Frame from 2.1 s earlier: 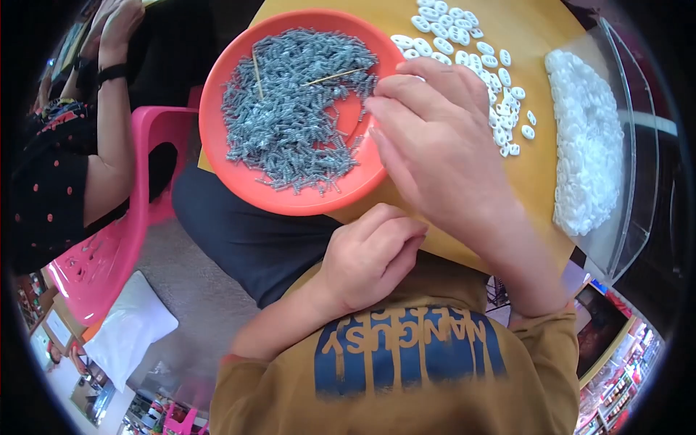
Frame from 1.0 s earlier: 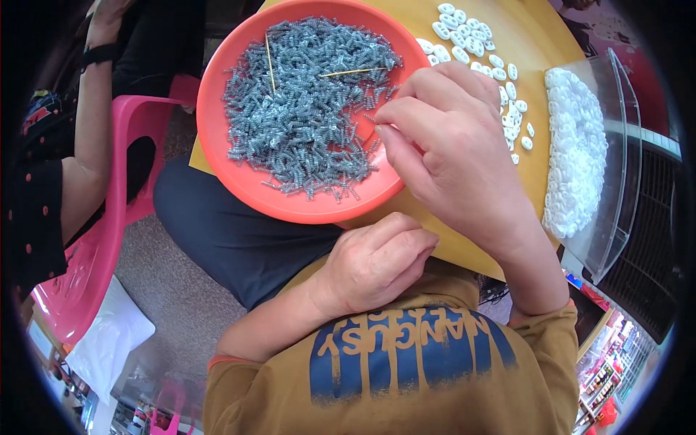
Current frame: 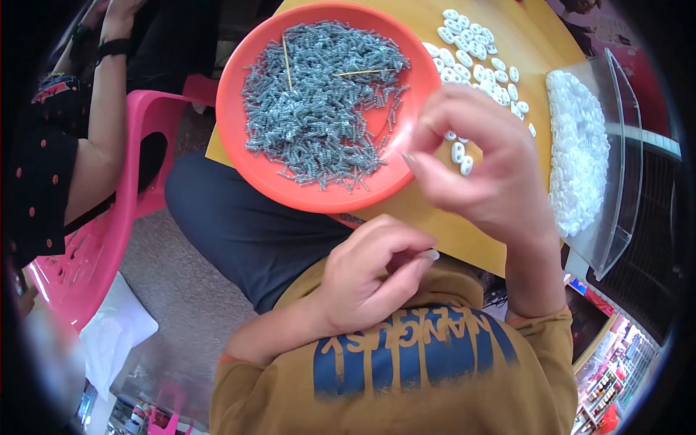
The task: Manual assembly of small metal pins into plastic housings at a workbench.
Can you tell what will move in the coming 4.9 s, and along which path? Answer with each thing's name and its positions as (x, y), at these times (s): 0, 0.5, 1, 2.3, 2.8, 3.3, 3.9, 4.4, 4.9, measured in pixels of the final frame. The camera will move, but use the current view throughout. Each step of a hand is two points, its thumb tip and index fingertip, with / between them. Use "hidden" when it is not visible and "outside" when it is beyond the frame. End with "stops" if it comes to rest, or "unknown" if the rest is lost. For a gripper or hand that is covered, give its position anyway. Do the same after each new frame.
small white plastic two-hole insert: (432, 254) (454, 218) hidden (456, 203) (457, 205) (454, 203) (455, 202) (442, 199) (448, 198)
small metal spring: (407, 158) (465, 218) (471, 225) (471, 204) (468, 204) (468, 203) (463, 205) (458, 205) (453, 205)
left hand: (420, 259)/(427, 240) (444, 222)/(456, 206) (448, 229)/(458, 222) (452, 210)/(448, 188) (452, 213)/(450, 190) (450, 210)/(445, 189) (450, 210)/(450, 193) (437, 208)/(437, 193) (443, 209)/(442, 193)
right hand: (428, 154)/(434, 152) (475, 224)/(488, 186) (482, 224)/(485, 200) (482, 201)/(476, 201) (477, 204)/(474, 201) (480, 203)/(475, 202) (471, 210)/(469, 207) (465, 209)/(461, 207) (468, 214)/(463, 204)

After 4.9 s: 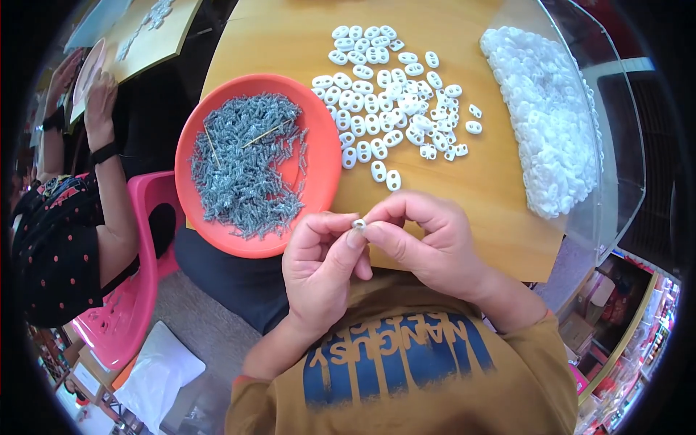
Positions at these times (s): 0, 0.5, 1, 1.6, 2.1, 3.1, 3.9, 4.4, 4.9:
small white plastic two-hole insert: (359, 225) (352, 233) (355, 245) (360, 247) (367, 249) (371, 248) (372, 244) stops
small metal spring: (366, 230) (363, 231) (367, 243) (367, 240) (374, 243) (380, 245) hidden hidden (377, 238)
white oval plastic housing: (394, 179) (391, 180) (399, 207) (389, 226) (387, 226) (394, 236) (385, 235) (383, 233) (393, 225)
left hand: (355, 237)/(353, 222) (345, 241)/(343, 225) (349, 251)/(347, 232) (355, 252)/(352, 230) (360, 253)/(355, 233) (362, 250)/(363, 231) (367, 254)/(366, 225) (368, 253)/(367, 225) (362, 253)/(359, 226)
right hand: (375, 238)/(372, 228) (403, 190)/(403, 173) (408, 205)/(400, 190) (412, 219)/(382, 209) (413, 231)/(383, 209) (407, 239)/(380, 216) (396, 241)/(389, 226) (393, 241)/(390, 225) (403, 231)/(398, 214)

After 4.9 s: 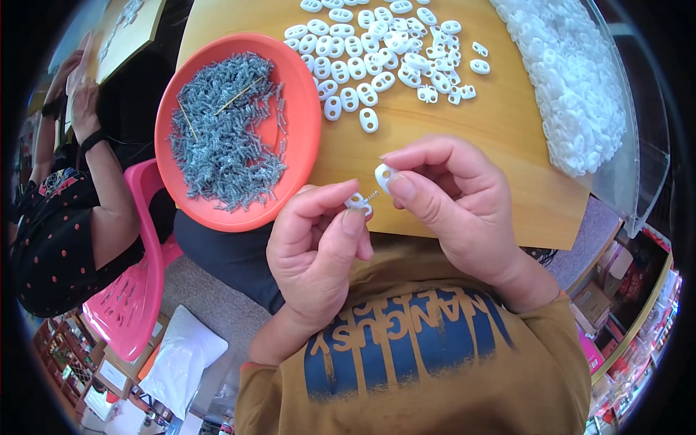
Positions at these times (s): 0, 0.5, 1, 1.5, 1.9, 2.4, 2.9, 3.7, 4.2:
small white plastic two-hole insert: (359, 203) (363, 200) (366, 197) (366, 204) (366, 204) (368, 202) (371, 200) (376, 204) (391, 207)
white oval plastic housing: (386, 178) (395, 169) (392, 170) (387, 179) (387, 182) (378, 186) (377, 184) (383, 186) (394, 192)
left hand: (354, 216)/(348, 183) (363, 212)/(352, 184) (340, 188)/(352, 197) (344, 192)/(353, 196) (347, 193)/(354, 198) (349, 194)/(356, 195) (357, 203)/(362, 186) (363, 213)/(358, 187) (376, 218)/(359, 178)
right hand: (401, 186)/(394, 165) (411, 170)/(402, 155) (409, 169)/(396, 152) (406, 180)/(391, 160) (406, 187)/(394, 167) (394, 193)/(392, 176) (392, 189)/(387, 173) (407, 194)/(387, 184) (405, 215)/(388, 183)

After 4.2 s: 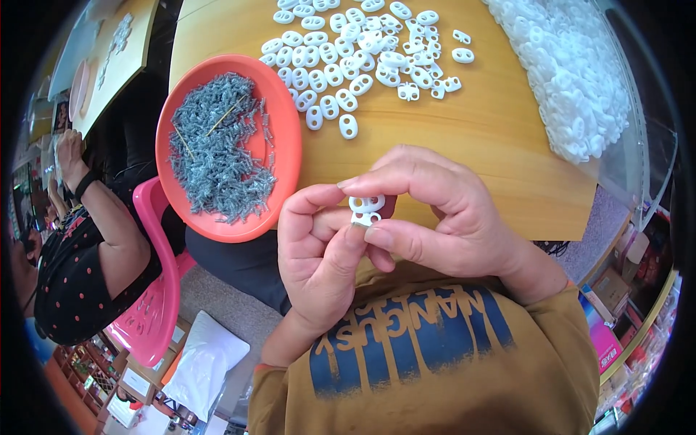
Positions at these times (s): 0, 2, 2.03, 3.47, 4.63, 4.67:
small white plastic two-hole insert: (364, 219) (288, 214) (279, 217) (302, 251) (313, 185) (313, 180)
white oval plastic housing: (367, 203) (290, 194) (278, 195) (303, 229) (319, 175) (319, 172)
left hand: (351, 231)/(335, 191) (285, 233)/(277, 166) (276, 236)/(268, 167) (304, 279)/(270, 201) (282, 192)/(289, 150) (284, 188)/(291, 150)
right hand: (377, 227)/(356, 197) (309, 221)/(271, 179) (301, 230)/(256, 184) (321, 273)/(270, 214) (319, 206)/(287, 163) (321, 201)/(290, 160)

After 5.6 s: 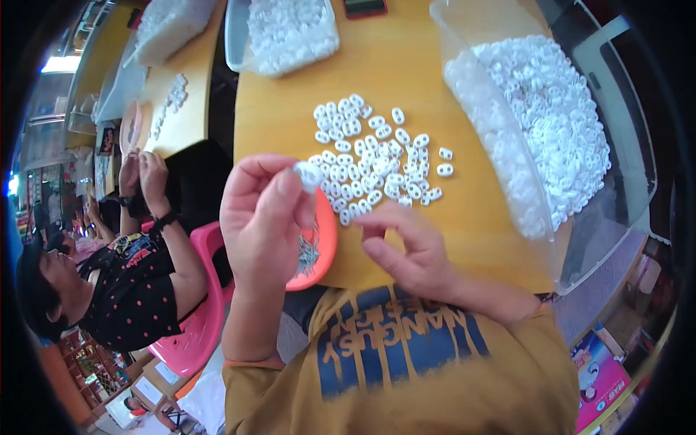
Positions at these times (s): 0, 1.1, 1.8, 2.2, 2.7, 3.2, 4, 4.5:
small white plastic two-hole insert: (306, 177) (356, 240) hidden hidden hidden hidden hidden hidden
white oval plastic housing: (309, 174) (359, 237) hidden hidden hidden hidden hidden hidden
left hand: (285, 172)/(285, 160) (346, 246)/(323, 223) (236, 18)/(234, 14) (424, 147)/(429, 137) (445, 147)/(441, 143) (433, 153)/(429, 144) (279, 279)/(277, 272) (277, 289)/(276, 280)
right hand: (366, 249)/(354, 222) (367, 245)/(356, 226) (344, 271)/(337, 266) (341, 300)/(336, 292) (341, 300)/(336, 291) (343, 299)/(337, 290) (323, 233)/(318, 230) (336, 241)/(332, 239)

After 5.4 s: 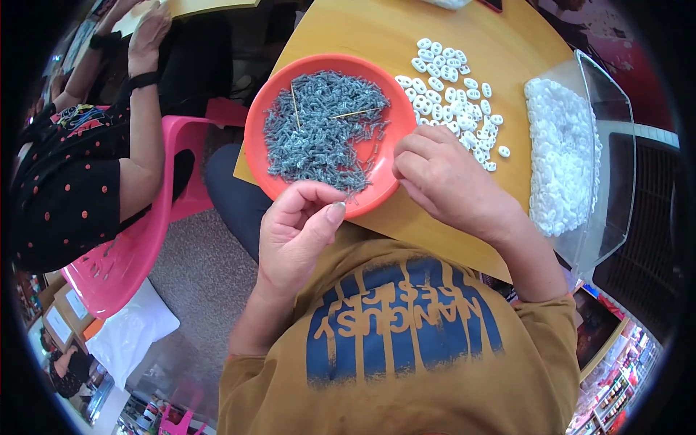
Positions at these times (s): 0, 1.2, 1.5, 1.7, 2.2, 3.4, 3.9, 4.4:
small white plastic two-hole insert: hidden (369, 220) (370, 218) (370, 218) (372, 227) (371, 223) (381, 224) (385, 231)
left hand: (337, 208)/(338, 196) (358, 225)/(357, 204) (361, 224)/(358, 203) (361, 224)/(358, 204) (360, 232)/(362, 211) (357, 224)/(355, 214) (367, 238)/(373, 223) (375, 241)/(366, 216)
right hand: (408, 176)/(410, 171) (397, 214)/(404, 190) (397, 213)/(404, 192) (393, 217)/(403, 206) (396, 225)/(404, 215) (399, 238)/(384, 215) (404, 228)/(393, 218) (402, 234)/(403, 223)

